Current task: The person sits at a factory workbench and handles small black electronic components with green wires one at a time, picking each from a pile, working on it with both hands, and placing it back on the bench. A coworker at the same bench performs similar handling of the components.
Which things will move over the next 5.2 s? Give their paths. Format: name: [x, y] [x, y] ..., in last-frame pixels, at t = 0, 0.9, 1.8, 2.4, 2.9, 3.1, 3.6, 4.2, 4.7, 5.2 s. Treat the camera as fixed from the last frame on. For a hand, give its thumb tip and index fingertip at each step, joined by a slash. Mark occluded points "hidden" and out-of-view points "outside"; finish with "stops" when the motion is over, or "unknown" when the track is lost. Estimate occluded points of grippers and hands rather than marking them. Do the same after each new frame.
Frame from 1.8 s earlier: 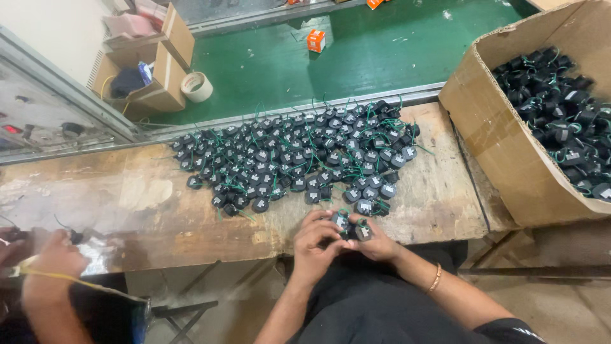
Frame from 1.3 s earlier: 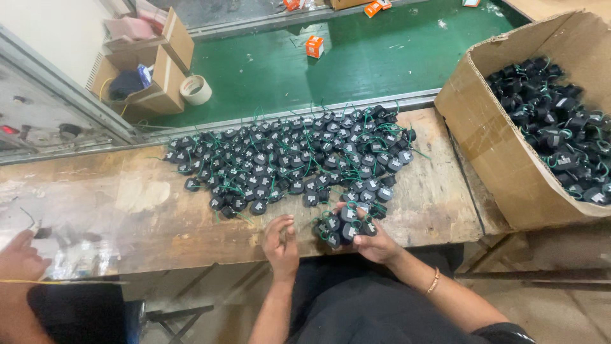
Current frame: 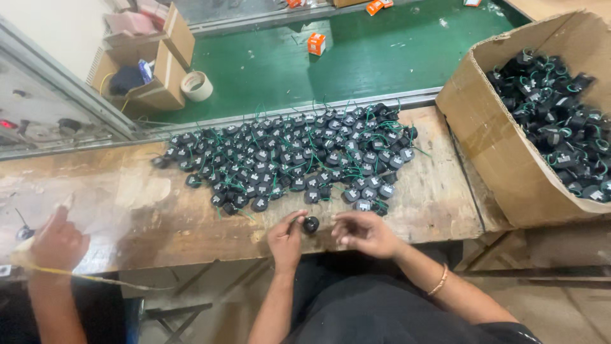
black component with green wire: [311, 225] [344, 242] [346, 228] [347, 233] hidden hidden hidden hidden hidden hidden
black component with green wire: [312, 196] [312, 196] [286, 218] [338, 232] [347, 228] [340, 236] stops
black component with green wire: hidden hidden hidden hidden hidden hidden [244, 217] [248, 220] [273, 223] [273, 223]
left hand: [302, 218]/[302, 212] [326, 218]/[319, 219] [282, 220]/[276, 208] [330, 234]/[329, 229] [249, 219]/[243, 214] [252, 214]/[246, 203] [260, 223]/[236, 207] [243, 228]/[236, 217] [264, 215]/[249, 201] [162, 244]/[151, 227]
right hand: [342, 241]/[332, 217] [335, 254]/[330, 240] [338, 239]/[331, 217] [338, 243]/[332, 225] [338, 240]/[334, 223] [336, 247]/[325, 221] [336, 244]/[327, 239] stops

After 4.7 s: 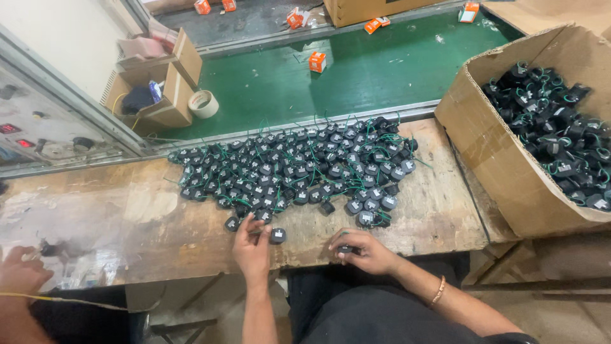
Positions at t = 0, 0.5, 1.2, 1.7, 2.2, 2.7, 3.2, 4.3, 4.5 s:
black component with green wire: [278, 235] [278, 235] [278, 235] [278, 235] [310, 232] [344, 235] [346, 242] [360, 251] [361, 248]
black component with green wire: [327, 208] [327, 208] [327, 208] [327, 208] [327, 208] [327, 208] [327, 208] [329, 216] [312, 213]
left hand: [269, 228]/[254, 214] [169, 258]/[158, 242] [49, 256]/[60, 253] [186, 244]/[182, 235] [308, 239]/[305, 224] [334, 227]/[326, 215] [344, 247]/[336, 242] [327, 222]/[319, 209] [303, 216]/[296, 207]
right hand: [339, 254]/[332, 251] [340, 254]/[332, 251] [340, 253]/[334, 249] [341, 253]/[337, 250] [342, 251]/[336, 248] [339, 256]/[335, 218] [336, 260]/[336, 241] [340, 264]/[343, 252] [340, 261]/[339, 245]

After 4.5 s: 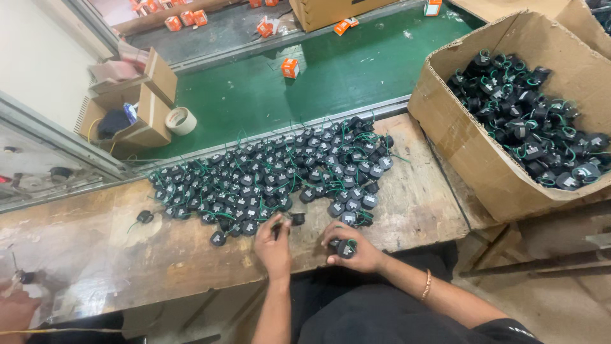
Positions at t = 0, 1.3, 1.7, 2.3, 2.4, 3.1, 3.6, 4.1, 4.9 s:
black component with green wire: [347, 248] [349, 232] [353, 231] [354, 234] [355, 232] [355, 225] [351, 232] stops
black component with green wire: [296, 219] [333, 229] [337, 228] [337, 227] [339, 225] [339, 219] [334, 228] stops
black component with green wire: hidden [300, 225] [279, 235] [328, 243] [328, 240] [329, 234] [325, 244] [325, 244] [317, 237]
black component with green wire: hidden hidden hidden [158, 231] [158, 231] [167, 238] [182, 230] [196, 223] [304, 255]
black component with green wire: [218, 239] [218, 239] [218, 239] [218, 239] [218, 239] [218, 239] [232, 244] stops
left hand: [289, 222]/[280, 214] [305, 227]/[296, 216] [285, 232]/[276, 217] [315, 233]/[314, 226] [311, 239]/[315, 232] [191, 239]/[155, 243] [239, 239]/[224, 226] [213, 240]/[209, 235] [294, 234]/[294, 233]
right hand: [327, 263]/[325, 247] [335, 242]/[323, 226] [339, 241]/[329, 225] [333, 243]/[325, 227] [336, 240]/[330, 222] [341, 231]/[330, 217] [336, 244]/[325, 228] [337, 243]/[324, 227] [336, 247]/[323, 221]

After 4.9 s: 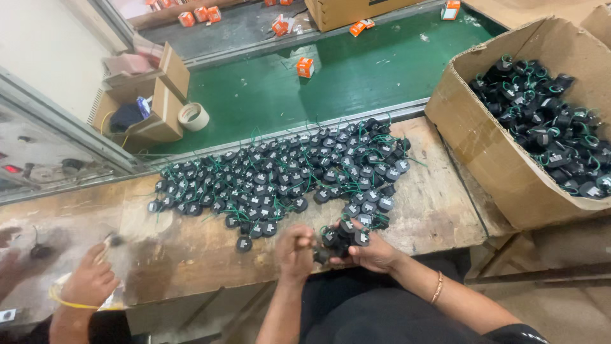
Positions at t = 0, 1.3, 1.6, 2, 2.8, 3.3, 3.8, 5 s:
black component with green wire: [362, 238] [361, 234] [360, 240] [372, 249] [404, 229] [386, 244] hidden hidden
black component with green wire: [347, 228] [344, 228] [342, 234] [355, 246] [365, 242] [370, 240] hidden hidden
black component with green wire: [330, 238] [331, 239] [331, 246] [343, 258] [352, 252] [358, 249] hidden hidden
black component with green wire: [322, 256] [339, 256] [340, 262] [352, 274] [385, 251] [364, 268] hidden hidden
left hand: [309, 234]/[309, 234] [334, 267]/[330, 261] [337, 260]/[326, 258] [319, 289]/[315, 270] [104, 266]/[105, 263] [246, 246]/[231, 240] [256, 248]/[245, 241] [238, 236]/[216, 232]
right hand: [350, 250]/[336, 223] [344, 245]/[334, 223] [340, 252]/[331, 232] [357, 269]/[345, 250] [392, 239]/[381, 219] [369, 262]/[359, 242] [550, 108]/[551, 105] [344, 278]/[360, 267]

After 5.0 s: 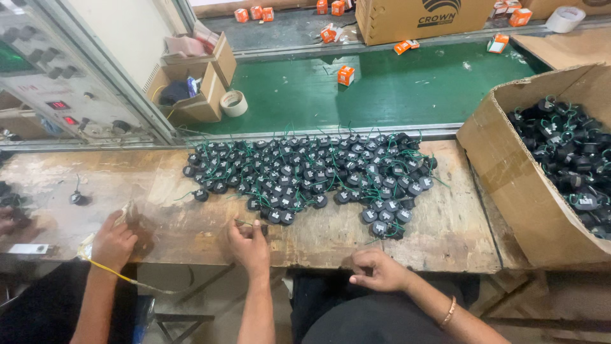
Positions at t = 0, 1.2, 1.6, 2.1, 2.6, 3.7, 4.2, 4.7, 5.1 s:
black component with green wire: [260, 228] [255, 227] [260, 227] [261, 230] [261, 230] [324, 279] [331, 279] [329, 281] [327, 285]
left hand: [257, 221]/[237, 214] [263, 216]/[247, 211] [260, 214]/[252, 210] [259, 217]/[253, 213] [261, 217]/[253, 210] [313, 270]/[318, 264] [326, 283]/[323, 277] [327, 281]/[320, 279] [323, 280]/[315, 278]
right hand: [351, 281]/[368, 274] [330, 316]/[331, 308] [324, 319]/[328, 307] [313, 302]/[327, 291] [311, 305]/[327, 289] [307, 303]/[295, 287] [313, 302]/[303, 294] [314, 304]/[297, 285] [312, 306]/[299, 290]

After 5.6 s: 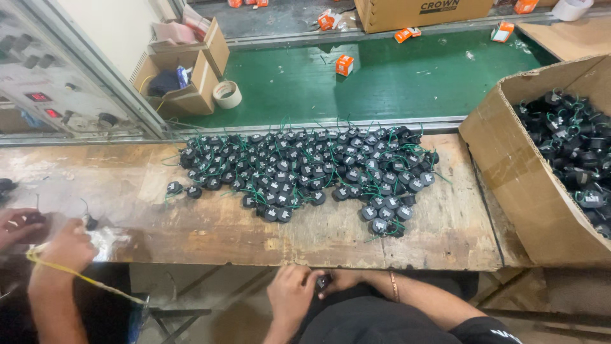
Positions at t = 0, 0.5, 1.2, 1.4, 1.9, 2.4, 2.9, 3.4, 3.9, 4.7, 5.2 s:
black component with green wire: [284, 214] [286, 225] [326, 269] [338, 257] [336, 262] [331, 250] [337, 238] [333, 248] hidden hidden hidden
black component with green wire: [270, 214] [270, 214] [270, 214] [270, 214] [270, 214] [281, 219] [334, 255] [329, 270] [341, 267] stops
left hand: [315, 271]/[306, 273] [293, 230]/[281, 220] [318, 263]/[322, 256] [329, 248]/[328, 244] [330, 253]/[319, 251] [284, 222]/[282, 210] [328, 241]/[327, 236] [327, 261]/[317, 257] [99, 245]/[97, 240] [82, 238]/[82, 241] [117, 242]/[114, 238]
right hand: [311, 306]/[297, 290] [312, 306]/[295, 290] [318, 286]/[309, 255] [327, 268]/[323, 243] [330, 273]/[321, 236] [328, 265]/[318, 263] [328, 269]/[326, 244] [328, 276]/[324, 262] [327, 280]/[332, 262] stops

